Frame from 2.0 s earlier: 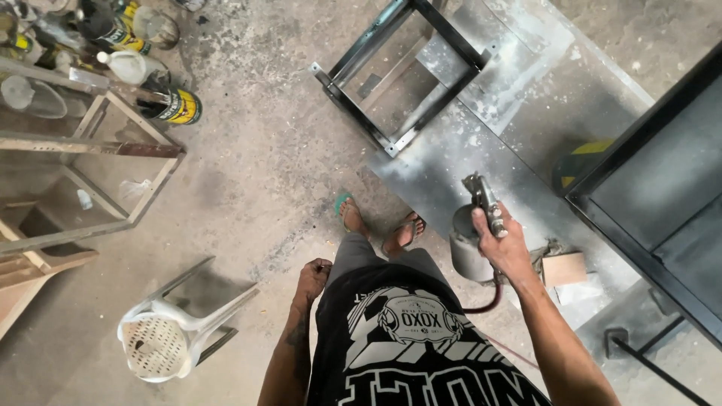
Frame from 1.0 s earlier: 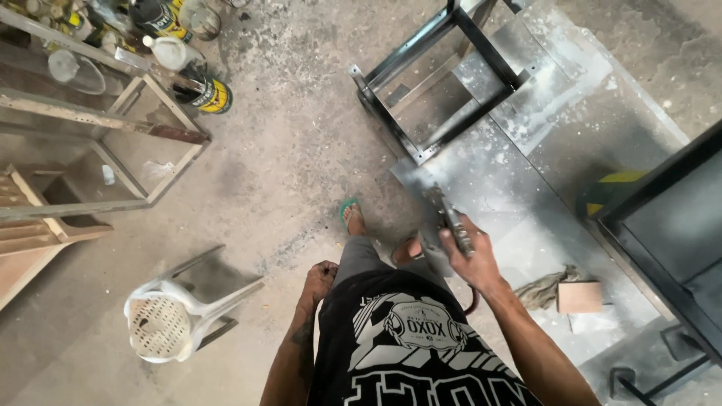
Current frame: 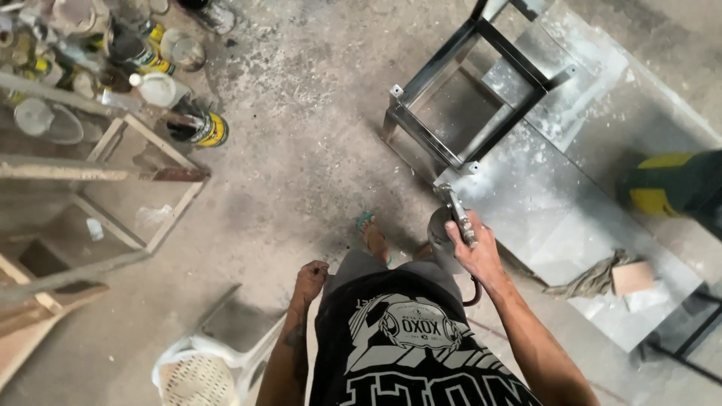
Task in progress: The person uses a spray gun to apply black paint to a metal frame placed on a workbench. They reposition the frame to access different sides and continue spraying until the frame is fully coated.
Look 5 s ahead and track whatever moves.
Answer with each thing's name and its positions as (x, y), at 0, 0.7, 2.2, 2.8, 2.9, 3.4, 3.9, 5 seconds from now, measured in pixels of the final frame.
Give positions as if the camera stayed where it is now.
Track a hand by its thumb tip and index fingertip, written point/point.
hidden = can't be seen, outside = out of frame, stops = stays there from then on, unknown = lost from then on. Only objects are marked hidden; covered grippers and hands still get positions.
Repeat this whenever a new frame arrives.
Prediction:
silver spray gun with paint cup: (453, 221) (420, 269) (353, 162) (356, 155) (355, 150) (318, 129) (278, 87) (274, 54)
dark red air hose: (475, 299) (501, 352) (378, 237) (418, 218) (414, 215) (359, 173) (340, 145) (326, 128)
left hand: (325, 266)/(329, 266) (299, 279)/(299, 282) (209, 116)/(214, 122) (265, 76)/(269, 82) (272, 77)/(277, 83) (283, 8)/(285, 15) (269, 24)/(271, 29) outside
right hand: (444, 225)/(454, 230) (403, 270)/(415, 272) (350, 148)/(348, 161) (351, 145)/(355, 148) (348, 142)/(352, 145) (319, 114)/(318, 130) (268, 63)/(277, 83) (270, 34)/(268, 49)

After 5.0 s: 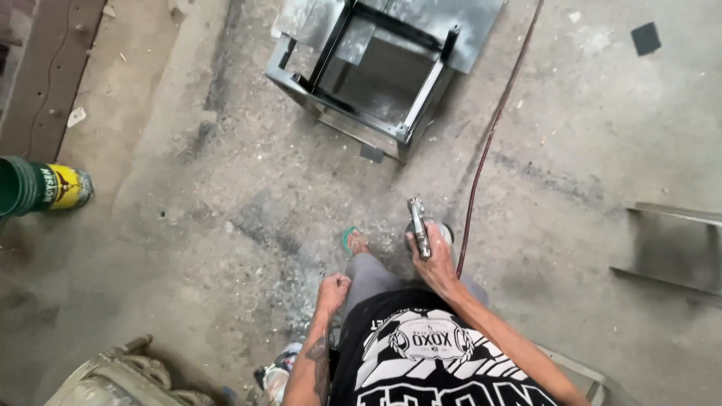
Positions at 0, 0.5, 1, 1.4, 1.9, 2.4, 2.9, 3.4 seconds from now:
silver spray gun with paint cup: (421, 229) (368, 224) (357, 218) (317, 195) (315, 194) (320, 188) (316, 188) (321, 170)
dark red air hose: (484, 156) (420, 169) (392, 164) (361, 174) (359, 171) (368, 169) (351, 167) (351, 156)
left hand: (348, 279)/(348, 284) (293, 282)/(295, 289) (279, 276)/(284, 277) (272, 293)/(277, 296) (275, 287)/(279, 291) (271, 285)/(275, 289) (276, 279)/(282, 283) (283, 266)/(287, 269)
right hand: (405, 235)/(416, 236) (354, 225)/(368, 229) (345, 216)/(357, 225) (306, 195)/(317, 201) (301, 197)/(315, 198) (305, 192)/(319, 193) (305, 193)/(316, 192) (310, 175)/(321, 177)

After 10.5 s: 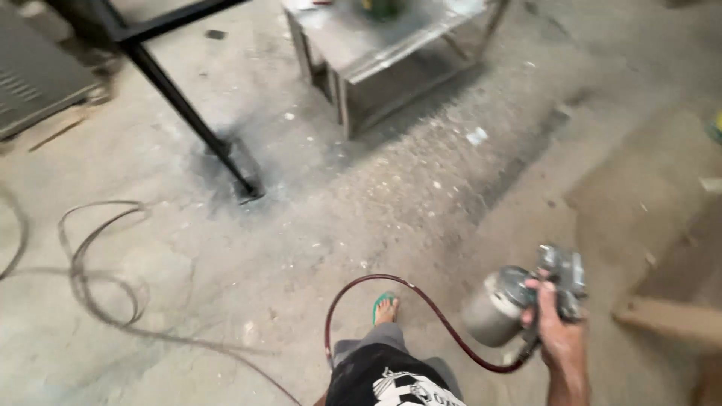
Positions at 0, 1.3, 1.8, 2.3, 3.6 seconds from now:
silver spray gun with paint cup: (525, 295) hidden hidden (517, 73) (568, 198)
dark red air hose: (389, 277) (480, 299) (505, 346) (566, 306) (666, 368)

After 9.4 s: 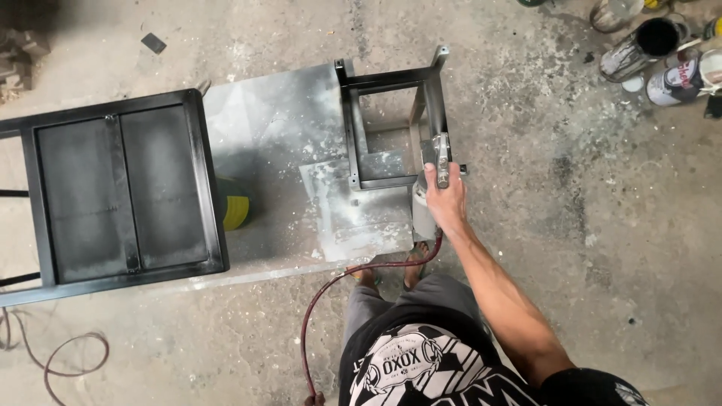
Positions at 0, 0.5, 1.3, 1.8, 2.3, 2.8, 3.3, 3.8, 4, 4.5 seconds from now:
silver spray gun with paint cup: (433, 178) (447, 178) (479, 206) (466, 269) (449, 309) (475, 285) (494, 269) (451, 290) (433, 288) (431, 296)
dark red air hose: (329, 282) (335, 274) (357, 288) (361, 339) (369, 394) (395, 379) (432, 377) (392, 372) (363, 365) (325, 341)
right hand: (427, 167)/(439, 176) (445, 164)/(449, 175) (482, 187)/(483, 188) (464, 260)/(470, 252) (456, 289)/(448, 296) (476, 265)/(473, 276) (491, 263)/(479, 242) (443, 285)/(441, 271) (427, 278)/(446, 257) (424, 286)/(434, 280)

